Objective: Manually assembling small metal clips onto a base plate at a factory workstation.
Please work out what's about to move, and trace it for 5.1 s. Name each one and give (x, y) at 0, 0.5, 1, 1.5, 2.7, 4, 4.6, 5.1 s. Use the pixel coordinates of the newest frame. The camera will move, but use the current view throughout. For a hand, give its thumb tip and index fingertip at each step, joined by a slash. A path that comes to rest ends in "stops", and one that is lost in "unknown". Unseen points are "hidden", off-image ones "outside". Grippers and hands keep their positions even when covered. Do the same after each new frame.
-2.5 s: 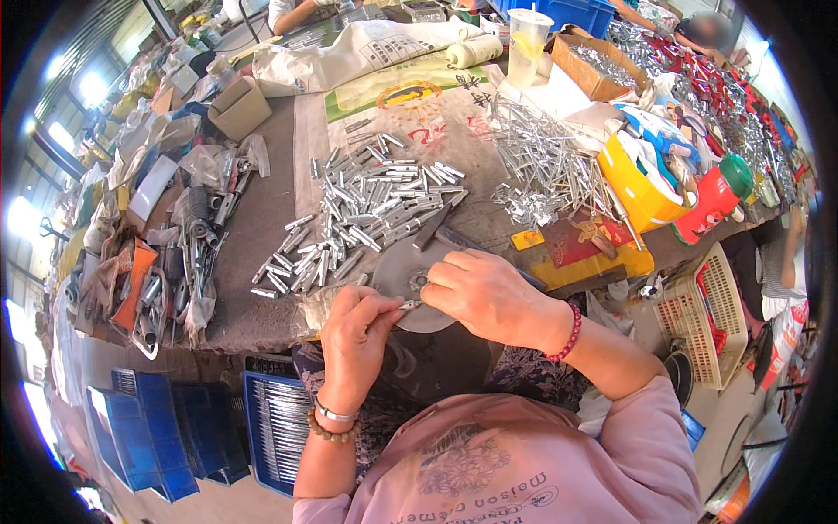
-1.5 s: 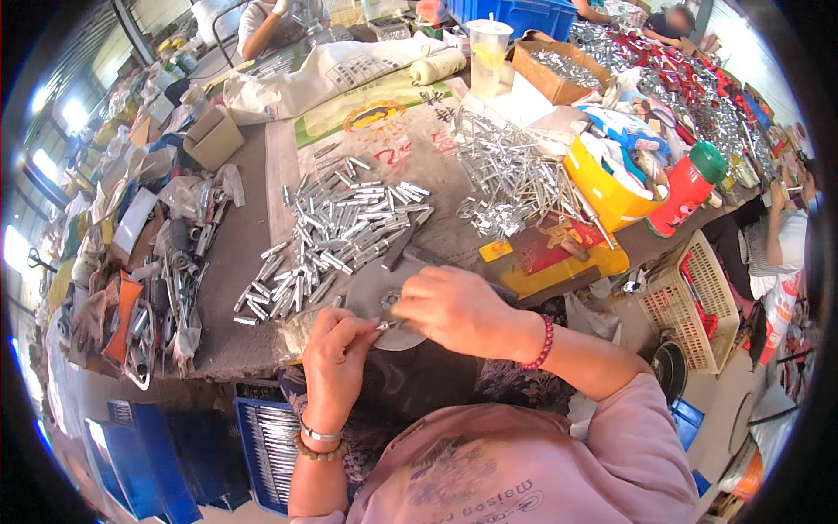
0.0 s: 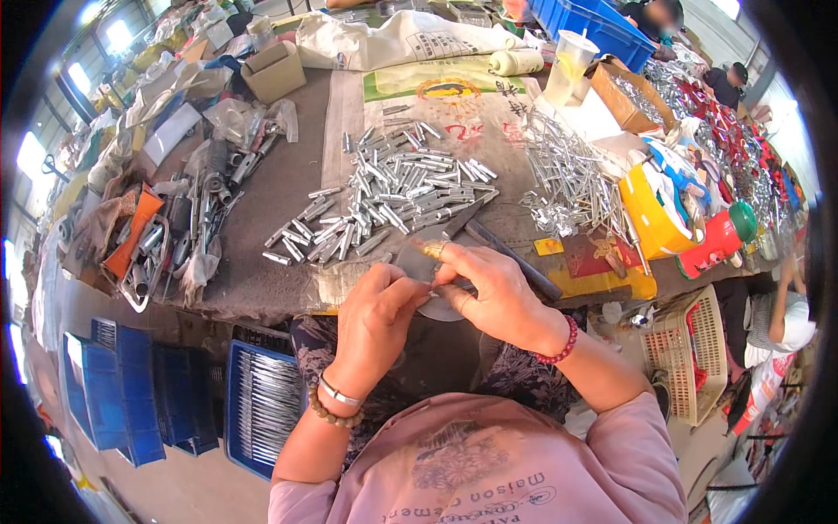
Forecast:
small hammer with dark handle: (495, 245) (495, 245) (478, 268) (471, 282) (471, 278) (490, 251) stops
silver socket with thin rod: (429, 290) (433, 291) (435, 290) (429, 293) (431, 292) (354, 322) (257, 383) hidden
left hand: (416, 299)/(418, 290) (416, 298)/(417, 286) (418, 298)/(418, 288) (416, 299)/(418, 287) (416, 299)/(415, 289) (354, 333)/(328, 307) (263, 381)/(253, 379) (234, 356)/(227, 361)
right hand: (443, 286)/(425, 249) (454, 299)/(430, 260) (512, 302)/(482, 273) (507, 314)/(475, 291) (509, 307)/(478, 278) (461, 342)/(454, 314) (491, 294)/(485, 280) (486, 298)/(477, 286)

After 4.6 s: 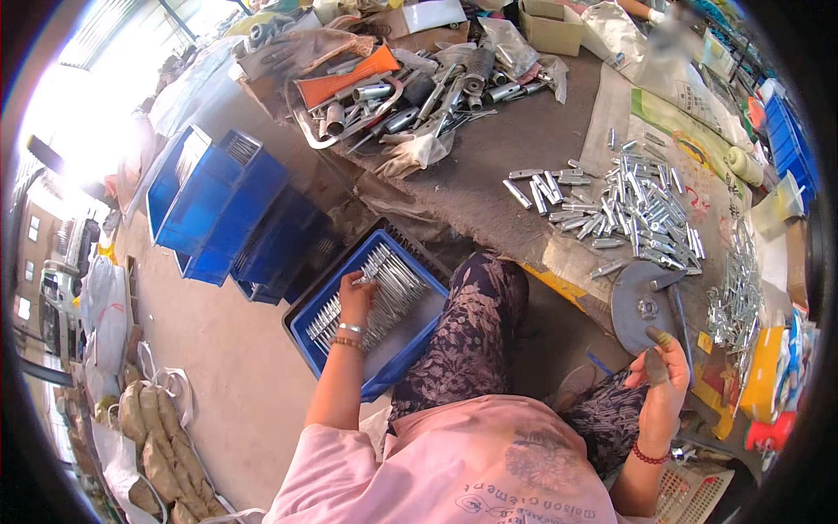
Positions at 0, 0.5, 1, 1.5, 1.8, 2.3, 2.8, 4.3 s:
silver socket with thin rod: hidden hidden (526, 197) (606, 289) (624, 309) (622, 309) (618, 308) (621, 316)
left hand: (373, 281)/(363, 273) (366, 244)/(355, 243) (512, 197)/(513, 187) (591, 293)/(596, 283) (612, 314)/(622, 303) (610, 314)/(619, 303) stops
right hand: (654, 349)/(650, 333) (647, 350)/(642, 335) (653, 354)/(648, 341) (606, 378)/(613, 354) (713, 347)/(720, 339) (724, 286)/(724, 288) (733, 320)/(734, 322) (644, 347)/(644, 336)

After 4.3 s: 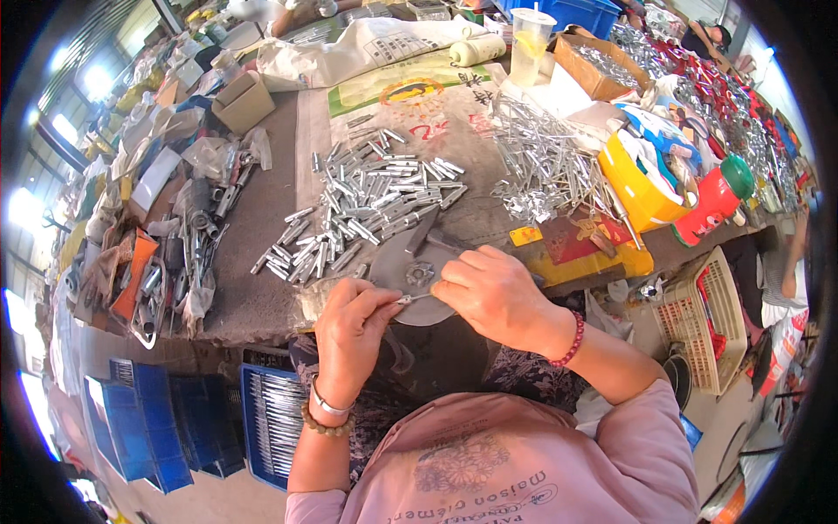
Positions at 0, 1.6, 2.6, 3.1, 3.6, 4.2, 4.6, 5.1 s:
small hammer with dark handle: (448, 242) (448, 242) (448, 242) (448, 242) (448, 242) (452, 285) (445, 280) (467, 247)
silver socket with thin rod: (406, 300) hidden (375, 304) (383, 301) (392, 298) (407, 297) (405, 301) (408, 305)
left hand: (395, 309)/(393, 298) (385, 299)/(376, 293) (366, 307)/(362, 306) (379, 298)/(369, 291) (387, 300)/(380, 293) (395, 306)/(392, 295) stops
right hand: (453, 302)/(443, 295) (388, 305)/(398, 299) (385, 300)/(391, 295) (388, 306)/(394, 302) (446, 258)/(450, 253) (480, 304)/(459, 282) (484, 301)/(448, 280) (466, 327)/(470, 318)

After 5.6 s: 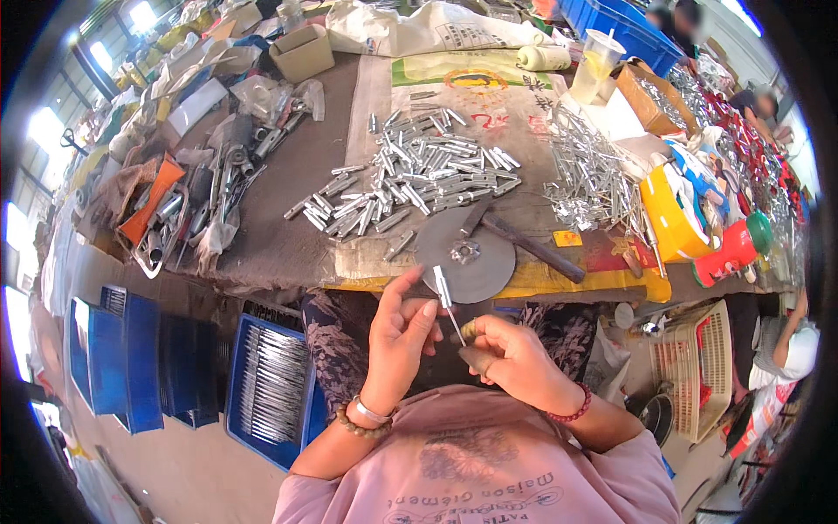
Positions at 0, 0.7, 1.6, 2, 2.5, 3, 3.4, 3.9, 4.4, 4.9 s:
silver socket with thin rod: (445, 296) (264, 366) hidden hidden hidden hidden hidden hidden hidden hidden
silver socket with thin rod: hidden hidden hidden (284, 198) (412, 268) (441, 274) stops
left hand: (431, 305)/(418, 269) (274, 367)/(261, 364) (246, 261)/(239, 252) (280, 210)/(279, 185) (409, 274)/(406, 259) (418, 283)/(423, 269) (422, 282)/(424, 270) (424, 284)/(425, 273) (425, 285)/(425, 274) (426, 281)/(431, 269)
right hand: (461, 358)/(463, 343) (503, 277)/(499, 259) (493, 289)/(482, 275) (511, 312)/(511, 285) (605, 221)/(603, 217) (494, 293)/(496, 287) (492, 285)/(489, 281) (481, 290)/(485, 289) (564, 231)/(561, 221) (474, 271)/(475, 263)

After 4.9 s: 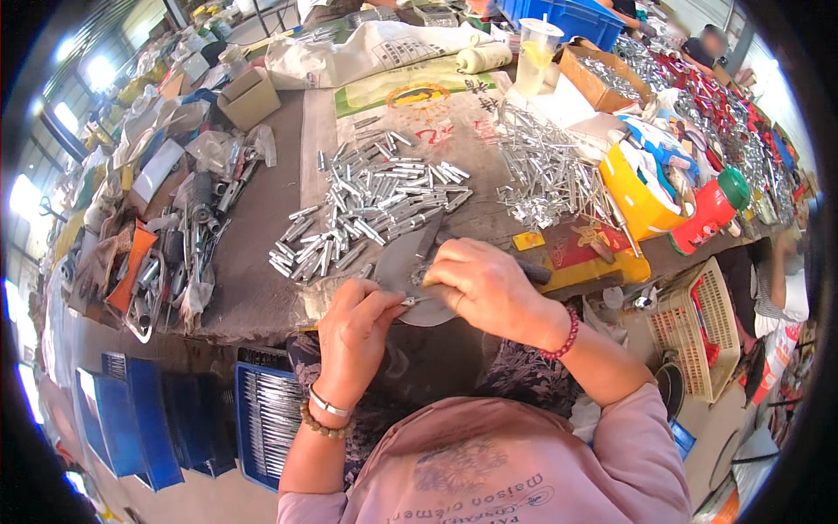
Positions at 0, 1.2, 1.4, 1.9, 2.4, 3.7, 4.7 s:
small hammer with dark handle: (448, 242) (461, 262) (446, 284) (464, 244) (481, 248) stops
silver socket with thin rod: (410, 301) (413, 301) (408, 301) (426, 296) (441, 305) (262, 401) hidden
left hand: (395, 308)/(396, 296) (400, 312)/(397, 300) (399, 307)/(397, 294) (417, 304)/(410, 297) (419, 306)/(414, 280) (274, 402)/(258, 398) (253, 308)/(237, 298)
right hand: (438, 291)/(436, 283) (487, 293)/(457, 262) (480, 312)/(447, 289) (494, 287)/(479, 271) (477, 336)/(477, 327) (475, 289)/(471, 275) (469, 301)/(461, 288)

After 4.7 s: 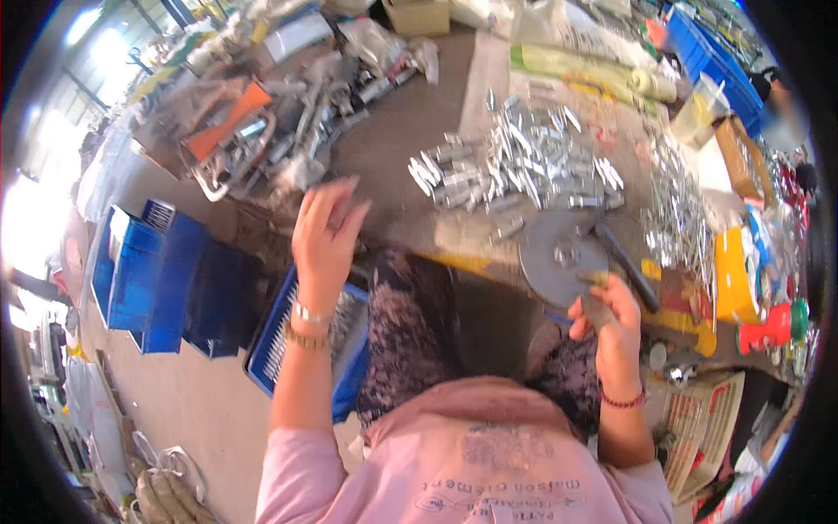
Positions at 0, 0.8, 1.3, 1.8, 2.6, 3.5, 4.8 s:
silver socket with thin rod: hidden hidden (410, 195) (465, 220) (534, 259) (541, 270) (512, 257)
left hand: (363, 205)/(351, 188) (398, 188)/(398, 175) (407, 208)/(405, 189) (449, 224)/(453, 213) (522, 277)/(538, 256) (520, 273)/(527, 259) (494, 261)/(500, 250)
right hand: (588, 294)/(580, 278) (560, 322)/(559, 296) (676, 243)/(679, 236) (658, 259)/(664, 247) (579, 292)/(579, 286) (571, 288)/(577, 286) (622, 242)/(633, 237)

